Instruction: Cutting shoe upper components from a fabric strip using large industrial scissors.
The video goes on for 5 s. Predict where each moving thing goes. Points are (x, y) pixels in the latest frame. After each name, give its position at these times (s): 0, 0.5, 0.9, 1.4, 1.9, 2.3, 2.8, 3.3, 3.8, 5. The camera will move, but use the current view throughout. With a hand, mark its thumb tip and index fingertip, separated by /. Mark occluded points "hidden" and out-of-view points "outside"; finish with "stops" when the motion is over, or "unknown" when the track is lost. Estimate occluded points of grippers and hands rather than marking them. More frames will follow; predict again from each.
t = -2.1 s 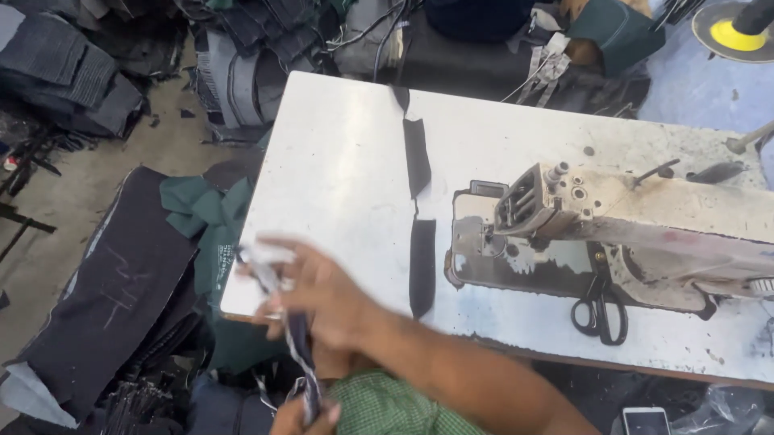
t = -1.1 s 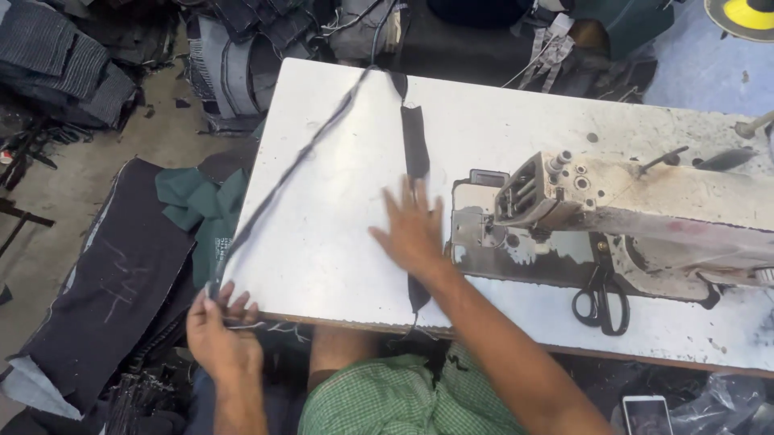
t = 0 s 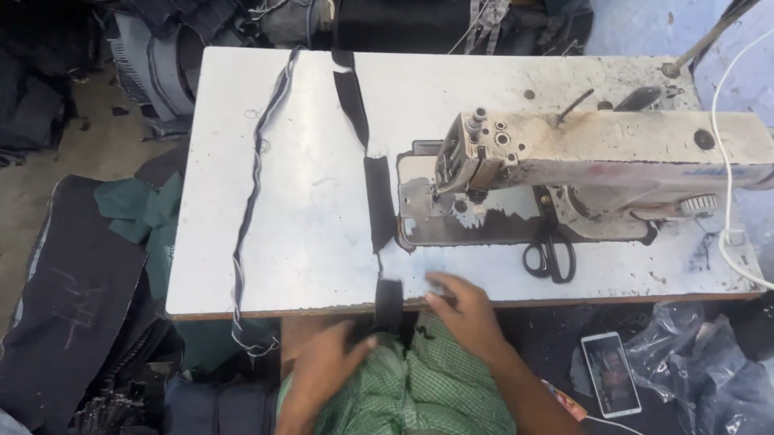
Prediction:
large black scissors: (548, 242) (548, 242) (548, 242) (548, 242) (548, 242) (544, 253) (493, 362) (482, 343) (480, 343) (519, 321)
chain of stitched dark fabric pieces: (380, 224) (382, 237) (325, 233) (366, 238) (371, 229) (373, 226) (379, 226) (377, 227) (371, 231) (365, 244)
left hand: (365, 331)/(349, 317) (396, 288)/(407, 296) (326, 255)/(333, 263) (442, 332)/(447, 315) (400, 270)/(398, 274) (399, 273)/(401, 280) (398, 276)/(400, 283) (395, 282)/(399, 283) (390, 286)/(396, 284) (472, 290)/(469, 278)
right hand: (426, 299)/(426, 278) (421, 365)/(417, 341) (475, 351)/(471, 348) (489, 314)/(479, 309) (529, 275)/(552, 246) (543, 268)/(525, 260) (496, 416)/(475, 393) (470, 395)/(467, 377) (473, 392)/(461, 377) (461, 371)/(482, 348)

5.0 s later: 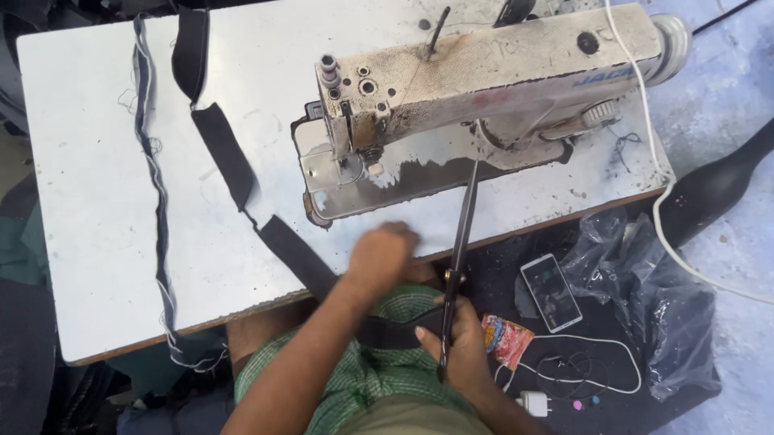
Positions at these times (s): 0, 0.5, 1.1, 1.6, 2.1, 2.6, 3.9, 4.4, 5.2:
large black scissors: (455, 275) (528, 222) (441, 310) (417, 299) (485, 228) (527, 177) (423, 315) (420, 267) (525, 203)
chain of stitched dark fabric pieces: (278, 236) (265, 219) (268, 194) (268, 199) (257, 202) (263, 184) (245, 175) (279, 193) (263, 185)
dark curved fabric piece: hidden hidden hidden hidden (389, 282) (429, 224) (425, 217) (425, 217) hidden
left hand: (414, 250)/(409, 239) (340, 314)/(331, 303) (346, 245)/(343, 247) (341, 263)/(341, 264) (325, 292)/(312, 287) (323, 262)/(323, 258) (339, 227)/(327, 228) (370, 279)/(354, 284) (340, 231)/(332, 236)
right hand: (419, 331)/(435, 304) (468, 263)/(497, 243) (458, 363)/(440, 336) (419, 354)/(416, 328) (444, 285)/(459, 256) (479, 221)/(505, 204) (451, 369)/(428, 342) (399, 327)/(407, 289) (479, 241)/(505, 227)

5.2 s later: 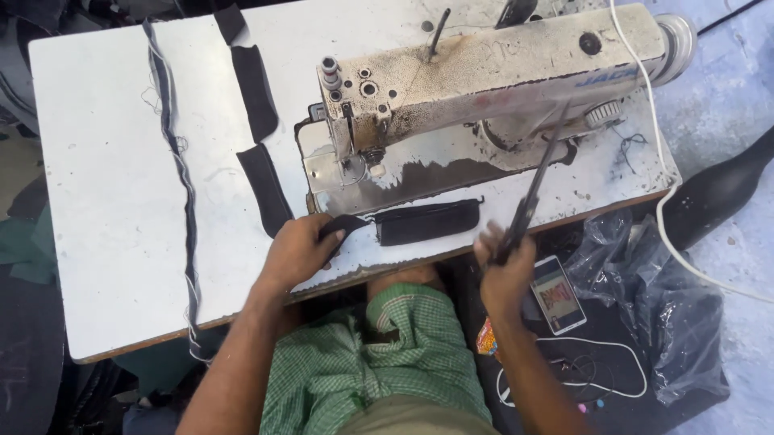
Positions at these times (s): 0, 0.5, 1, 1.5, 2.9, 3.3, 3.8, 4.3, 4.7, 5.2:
large black scissors: (527, 205) (414, 303) (430, 251) (533, 199) (433, 302) (518, 221) (498, 250) (414, 298) (440, 256) (533, 206)
chain of stitched dark fabric pieces: (266, 191) (269, 189) (295, 200) (261, 192) (272, 196) (267, 188) (271, 179) (272, 179) (306, 195) (252, 182)
dark curved fabric piece: hidden hidden hidden (433, 234) (416, 193) stops
left hand: (342, 235)/(335, 240) (341, 236)/(333, 243) (373, 307)/(389, 283) (312, 258)/(300, 254) (330, 274)/(330, 275) (336, 299)/(318, 291) (349, 231)/(346, 229) (347, 238)/(345, 236) (387, 298)/(380, 298) (336, 251)/(331, 249)
right hand: (482, 243)/(508, 229) (432, 355)/(417, 335) (401, 313)/(416, 283) (481, 242)/(506, 220) (421, 352)/(425, 325) (461, 271)/(483, 247) (472, 293)/(486, 274) (434, 347)/(414, 336) (411, 322)/(422, 290) (491, 221)/(515, 208)

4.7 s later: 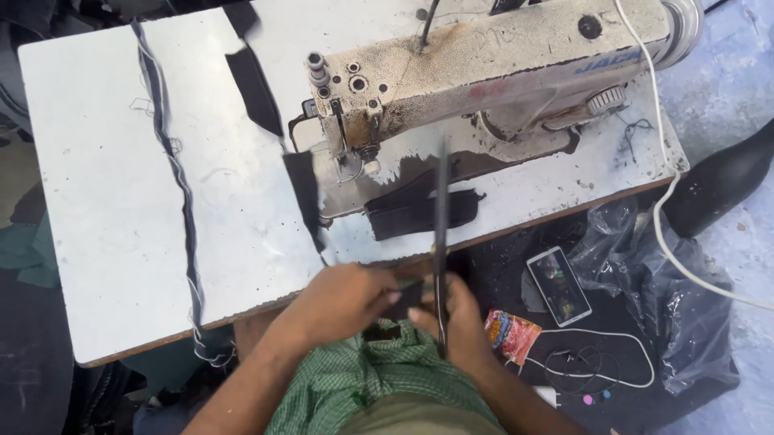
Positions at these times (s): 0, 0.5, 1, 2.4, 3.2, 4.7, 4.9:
large black scissors: (440, 251) (535, 197) (431, 314) (470, 263) (501, 194) (382, 255) (403, 266)
chain of stitched dark fabric pieces: (302, 193) (247, 182) (245, 184) (282, 154) (283, 158) (305, 190) (298, 193)
left hand: (387, 296)/(380, 295) (334, 250)/(329, 247) (334, 239)/(336, 237) (341, 226)/(337, 233) (342, 233)/(335, 239) (307, 310)/(327, 260) (298, 272)/(330, 239)
right hand: (412, 318)/(423, 285) (492, 214)/(517, 200) (459, 366)/(436, 343) (454, 306)/(473, 285) (455, 225)/(487, 213) (372, 323)/(379, 284) (398, 330)/(403, 285)

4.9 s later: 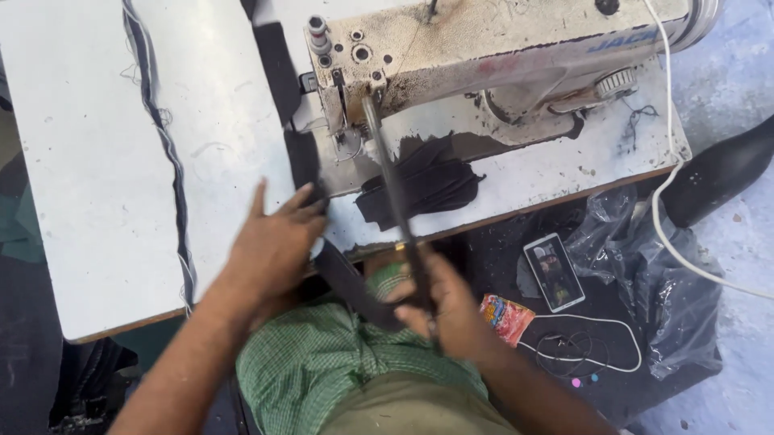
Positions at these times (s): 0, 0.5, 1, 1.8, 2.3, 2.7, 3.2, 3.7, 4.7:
large black scissors: (410, 248) (525, 135) (431, 296) (414, 278) (459, 208) (526, 151) (421, 301) (419, 276) (528, 181)
chain of stitched dark fabric pieces: (306, 169) (260, 167) (266, 162) (263, 163) (296, 185) (279, 145) (277, 143) (267, 162) (270, 130)
left hand: (304, 250)/(337, 218) (344, 221)/(337, 221) (343, 217)/(340, 215) (338, 225)/(334, 224) (358, 289)/(333, 282) (345, 222)/(338, 221) (342, 218)/(337, 219) (343, 252)/(338, 255) (336, 212)/(331, 213)
right hand: (403, 311)/(409, 267) (475, 182)/(514, 160) (457, 348)/(432, 323) (430, 330)/(421, 316) (429, 271)/(445, 239) (473, 193)/(508, 177) (443, 356)/(426, 326) (414, 334)/(419, 294) (476, 221)/(503, 211)

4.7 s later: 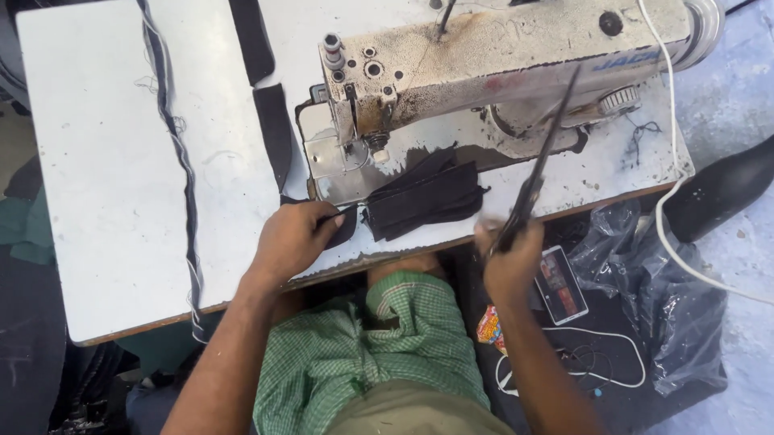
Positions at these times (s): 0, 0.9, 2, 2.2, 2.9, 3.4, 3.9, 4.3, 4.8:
large black scissors: (530, 191) (419, 251) (424, 310) (412, 283) (429, 230) (527, 135) (422, 298) (425, 301) (427, 272)
chain of stitched dark fabric pieces: (276, 139) (295, 204) (293, 151) (297, 150) (320, 175) (284, 137) (279, 133) (283, 133) (287, 134)
left hand: (340, 220)/(334, 221) (378, 300)/(371, 299) (345, 222)/(336, 221) (346, 225)/(336, 221) (353, 284)/(360, 262) (344, 232)/(336, 230) (343, 222)/(341, 217) (344, 219)/(340, 217) (354, 222)/(343, 216)
right hand: (477, 231)/(505, 221) (401, 319)/(409, 283) (449, 362)/(434, 328) (426, 341)/(415, 313) (402, 292)/(417, 256) (482, 181)/(516, 164) (453, 353)/(430, 324) (449, 349)/(425, 326) (428, 321)/(439, 286)

